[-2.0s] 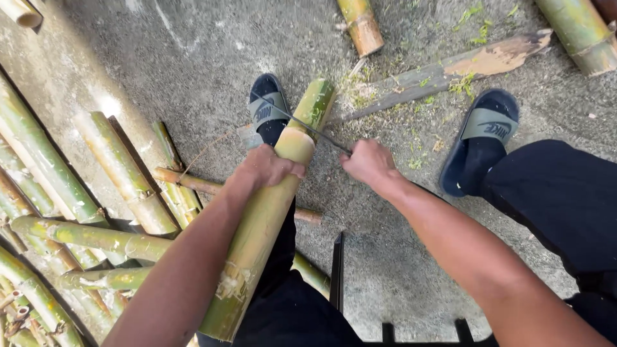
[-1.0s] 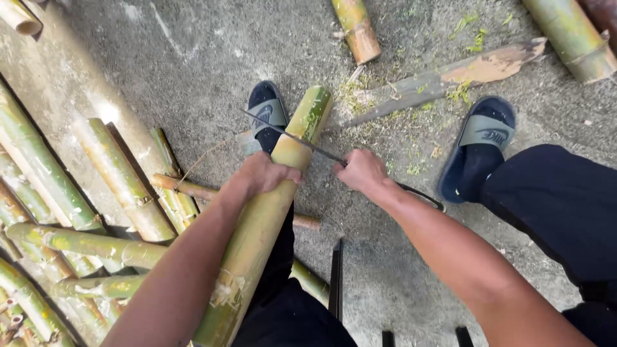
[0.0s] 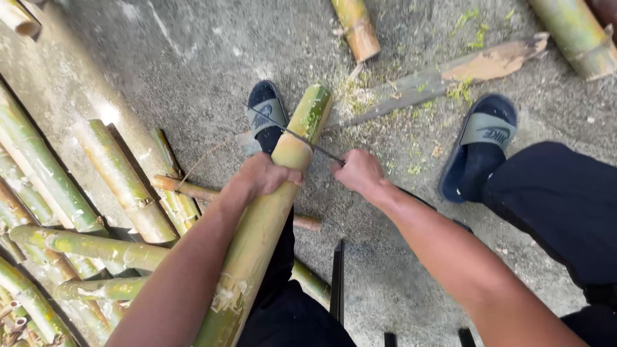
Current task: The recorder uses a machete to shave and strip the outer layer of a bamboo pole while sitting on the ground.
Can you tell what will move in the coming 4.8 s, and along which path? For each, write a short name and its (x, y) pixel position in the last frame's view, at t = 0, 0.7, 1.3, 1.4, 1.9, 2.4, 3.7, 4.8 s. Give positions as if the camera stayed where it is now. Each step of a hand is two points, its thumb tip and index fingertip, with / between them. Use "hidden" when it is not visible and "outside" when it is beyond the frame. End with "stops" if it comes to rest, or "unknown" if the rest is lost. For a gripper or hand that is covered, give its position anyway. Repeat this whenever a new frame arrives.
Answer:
black machete: (326, 153) (313, 161) (323, 153) (328, 139) (323, 154) (318, 155) (322, 154) (314, 163)
left hand: (296, 174)/(278, 169) (298, 175)/(292, 163) (304, 173)/(285, 166) (305, 176)/(276, 171) (304, 173)/(280, 169) (305, 178)/(293, 165) (308, 177)/(280, 172) (305, 177)/(278, 171)
right hand: (338, 171)/(341, 173) (329, 174)/(333, 178) (335, 168)/(341, 172) (338, 158)/(351, 165) (334, 165)/(341, 167) (332, 169)/(335, 172) (330, 168)/(341, 175) (330, 175)/(335, 179)

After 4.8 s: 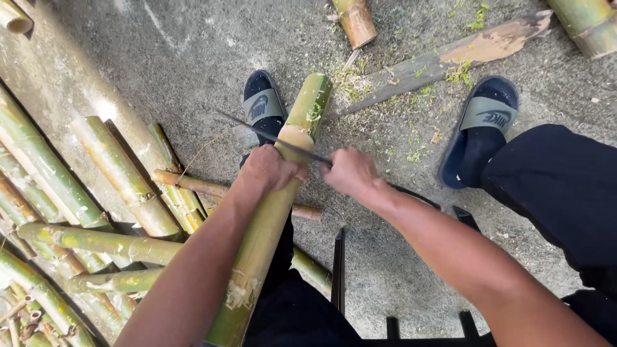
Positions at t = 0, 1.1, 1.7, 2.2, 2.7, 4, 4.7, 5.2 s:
black machete: (313, 156) (332, 142) (323, 152) (313, 158) (319, 154) (323, 145) (313, 159) (324, 141)
left hand: (305, 171)/(277, 165) (302, 169)/(276, 166) (300, 169)/(285, 165) (295, 164)/(273, 160) (297, 169)/(288, 156) (298, 171)/(282, 168) stops
right hand: (330, 168)/(335, 172) (342, 158)/(348, 163) (333, 164)/(339, 169) (331, 169)/(334, 173) (326, 165)/(334, 166) (331, 157)/(337, 159) (323, 168)/(332, 169) (336, 151)/(342, 158)

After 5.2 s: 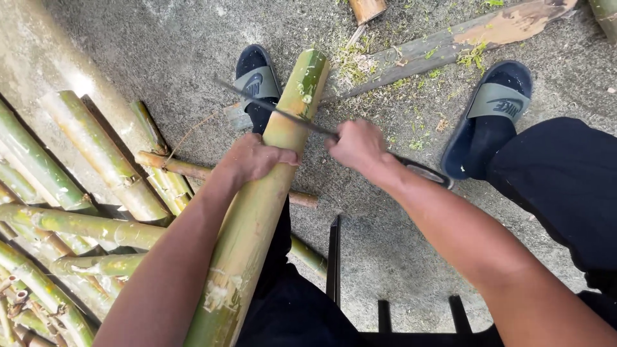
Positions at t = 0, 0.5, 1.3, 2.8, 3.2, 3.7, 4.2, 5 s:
black machete: (320, 130) (327, 123) (318, 137) (328, 119) (318, 134) (343, 106) (319, 136) (330, 122)
left hand: (295, 162)/(274, 158) (293, 163)/(274, 159) (293, 162)/(276, 160) (298, 165)/(283, 158) (296, 167)/(282, 169) (300, 173)/(275, 168) stops
right hand: (333, 141)/(338, 148) (336, 138)/(344, 144) (330, 151)/(336, 161) (337, 133)/(345, 136) (331, 144)/(335, 146) (353, 126)/(361, 134) (339, 146)/(342, 151) (337, 137)/(343, 140)

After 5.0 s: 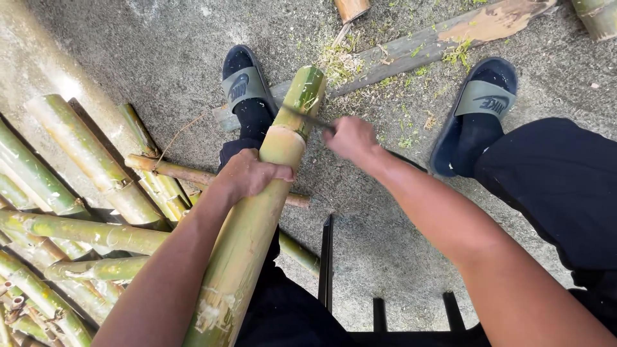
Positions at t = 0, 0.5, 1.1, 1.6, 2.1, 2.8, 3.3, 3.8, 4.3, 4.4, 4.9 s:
partly shaved green bamboo pole: (257, 208) (259, 209) (261, 209) (261, 211) (262, 210) (254, 205) (258, 212) (257, 215) (262, 228) (264, 238) (261, 239)
black machete: (318, 123) (320, 125) (335, 101) (342, 104) (344, 101) (320, 141) (320, 139) (303, 160) (318, 147) (319, 160) (306, 158)
left hand: (290, 176)/(262, 170) (290, 175)/(265, 170) (291, 177)/(267, 177) (291, 179)/(268, 175) (291, 179)/(264, 169) (282, 168)/(277, 173) (287, 174)/(278, 173) (283, 172)/(281, 179) (289, 180)/(286, 181) stops
right hand: (325, 139)/(331, 141) (329, 137)/(334, 136) (344, 119)/(353, 128) (346, 125)/(355, 135) (351, 122)/(362, 130) (335, 153)/(334, 154) (341, 146)/(341, 148) (319, 165)/(322, 168) (324, 167)/(332, 170) (326, 174)/(332, 174) (314, 172)/(323, 171)

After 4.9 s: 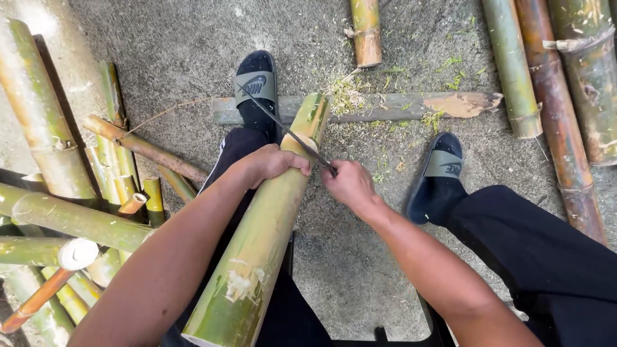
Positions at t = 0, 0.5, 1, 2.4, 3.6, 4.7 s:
partly shaved green bamboo pole: (269, 220) (276, 214) (275, 212) (280, 207) (284, 212) (290, 215)
black machete: (320, 159) (329, 157) (331, 156) (323, 155) (336, 164) (343, 154)
left hand: (306, 172)/(299, 175) (310, 172)/(301, 171) (309, 170)/(305, 170) (313, 170)/(310, 167) (318, 170)/(311, 171) (319, 172)/(315, 174)
right hand: (325, 172)/(330, 174) (338, 169)/(338, 168) (337, 168)/(341, 171) (333, 169)/(335, 168) (343, 169)/(349, 173) (345, 165)/(355, 167)

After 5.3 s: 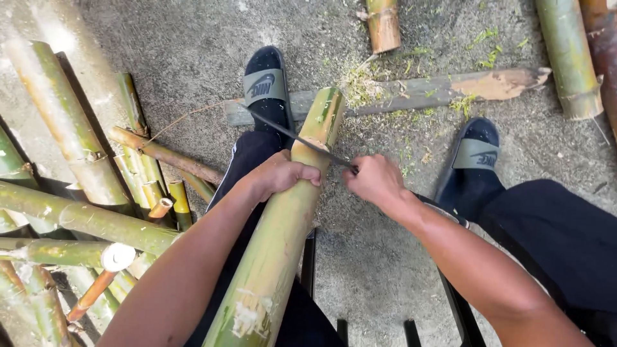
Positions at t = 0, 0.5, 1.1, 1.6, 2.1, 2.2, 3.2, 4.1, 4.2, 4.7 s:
partly shaved green bamboo pole: (285, 220) (287, 224) (283, 223) (272, 241) (272, 238) (278, 235) stops
black machete: (337, 160) (346, 149) (373, 150) (374, 159) (327, 170) (328, 170) (342, 150) (331, 158) (328, 166) (328, 160)
left hand: (318, 182)/(310, 173) (320, 185)/(308, 175) (317, 185)/(309, 168) (305, 178)/(309, 154) (318, 197)/(300, 190) (317, 205)/(296, 187) (316, 198)/(303, 183) (320, 202)/(292, 180) (317, 202)/(298, 188) (316, 200)/(296, 188)
right hand: (347, 174)/(354, 176) (354, 166)/(362, 169) (377, 166)/(382, 165) (368, 168)/(365, 167) (325, 181)/(335, 188) (331, 176)/(338, 183) (346, 162)/(356, 166) (335, 167)/(345, 176) (334, 171)/(342, 178) (334, 168)/(344, 171)

